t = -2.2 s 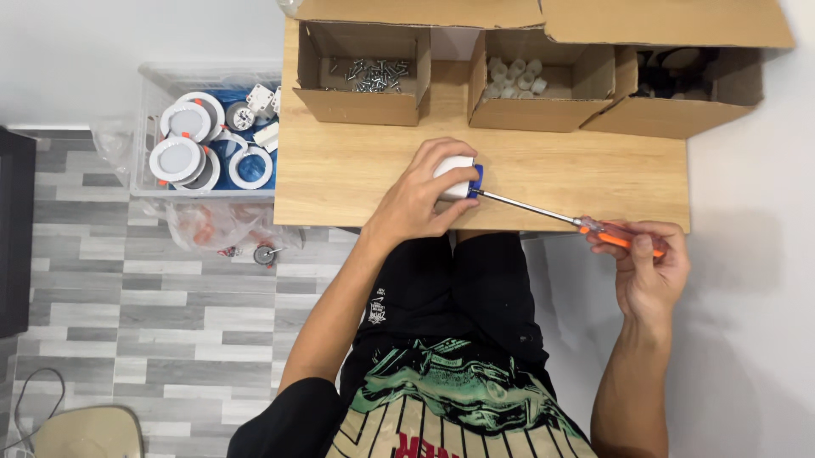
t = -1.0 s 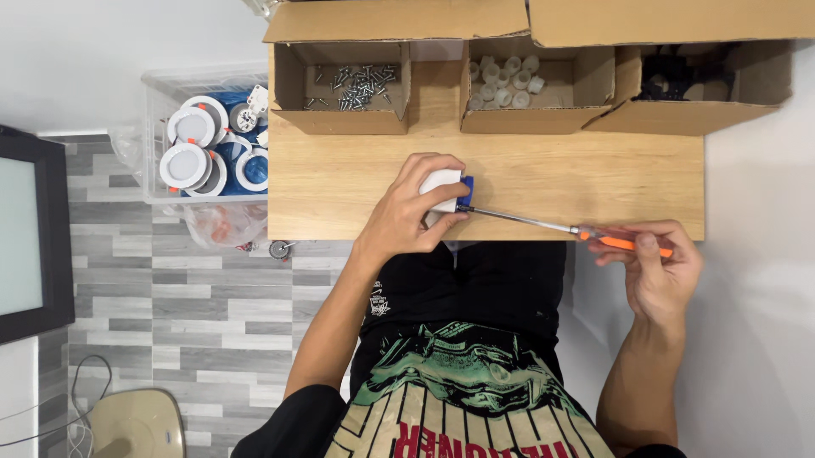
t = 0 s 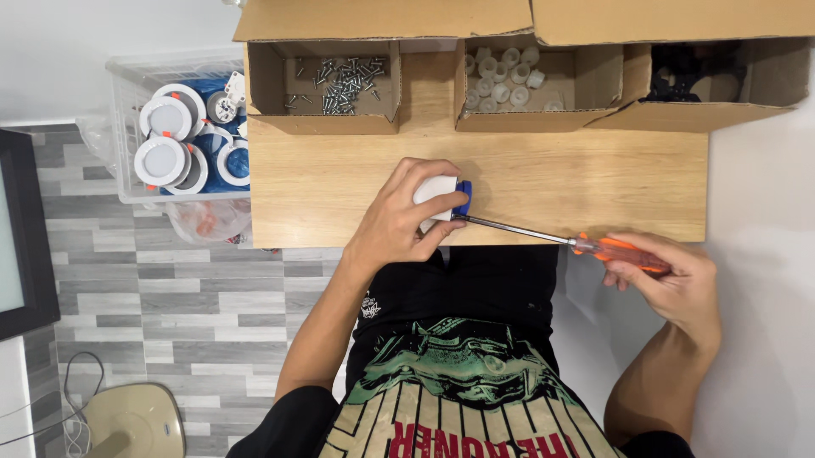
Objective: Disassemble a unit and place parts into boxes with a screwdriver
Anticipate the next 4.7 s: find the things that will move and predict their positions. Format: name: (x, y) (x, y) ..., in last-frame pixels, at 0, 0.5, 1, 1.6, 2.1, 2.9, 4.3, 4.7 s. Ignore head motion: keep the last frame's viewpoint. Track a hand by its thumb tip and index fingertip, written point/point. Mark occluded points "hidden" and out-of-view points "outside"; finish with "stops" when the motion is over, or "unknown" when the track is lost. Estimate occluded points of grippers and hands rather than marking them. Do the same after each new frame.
right hand: (611, 267)/(615, 236) (626, 254)/(610, 238) (606, 259)/(614, 244) (604, 258)/(610, 242) (619, 244)/(609, 237) (611, 254)/(619, 240) (606, 262)/(620, 251) (615, 251)/(614, 242)

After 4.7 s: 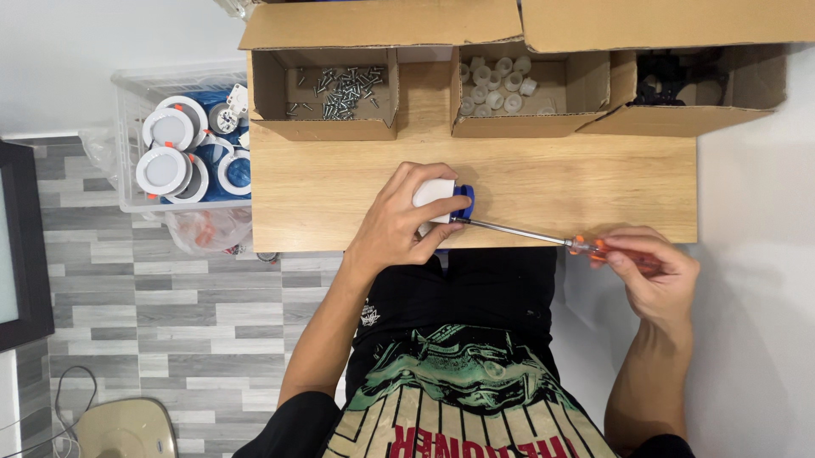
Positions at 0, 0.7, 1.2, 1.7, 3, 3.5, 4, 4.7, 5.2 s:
orange-handled screwdriver: (564, 243) (566, 240) (566, 240) (566, 243) (596, 240) (614, 229) (589, 238) (575, 240) (563, 243)
white unit with blue cap: (443, 201) (443, 201) (443, 201) (441, 201) (442, 202) (442, 202) (443, 215) (436, 213) (433, 216)
left hand: (464, 221)/(467, 205) (452, 219)/(468, 205) (449, 219)/(467, 204) (449, 218)/(466, 202) (383, 127)/(372, 126) (437, 189)/(421, 160) (466, 235)/(454, 194) (461, 233)/(449, 216) (453, 232)/(453, 215)
right hand: (608, 252)/(607, 243) (603, 261)/(615, 246) (607, 256)/(612, 247) (611, 254)/(611, 243) (637, 266)/(649, 265) (674, 257)/(665, 243) (646, 263)/(646, 248) (643, 251)/(635, 241) (625, 247)/(618, 238)

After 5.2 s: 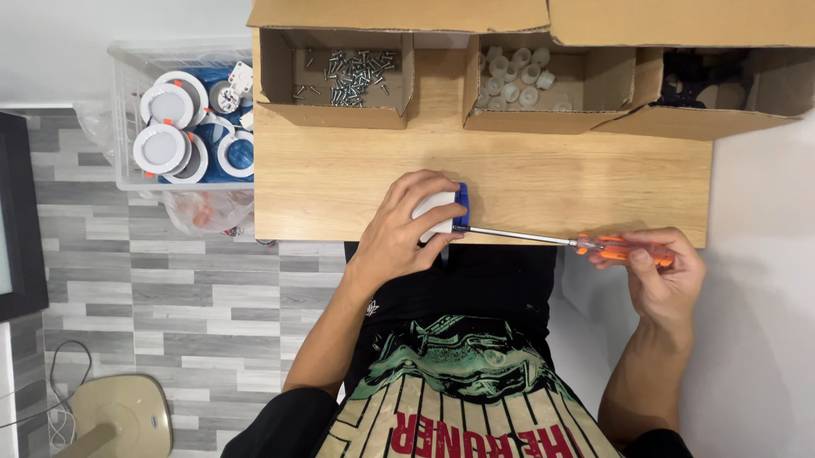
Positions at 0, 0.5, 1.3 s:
right hand: (634, 251)/(627, 241) (617, 246)/(605, 247) (615, 249)/(604, 242)

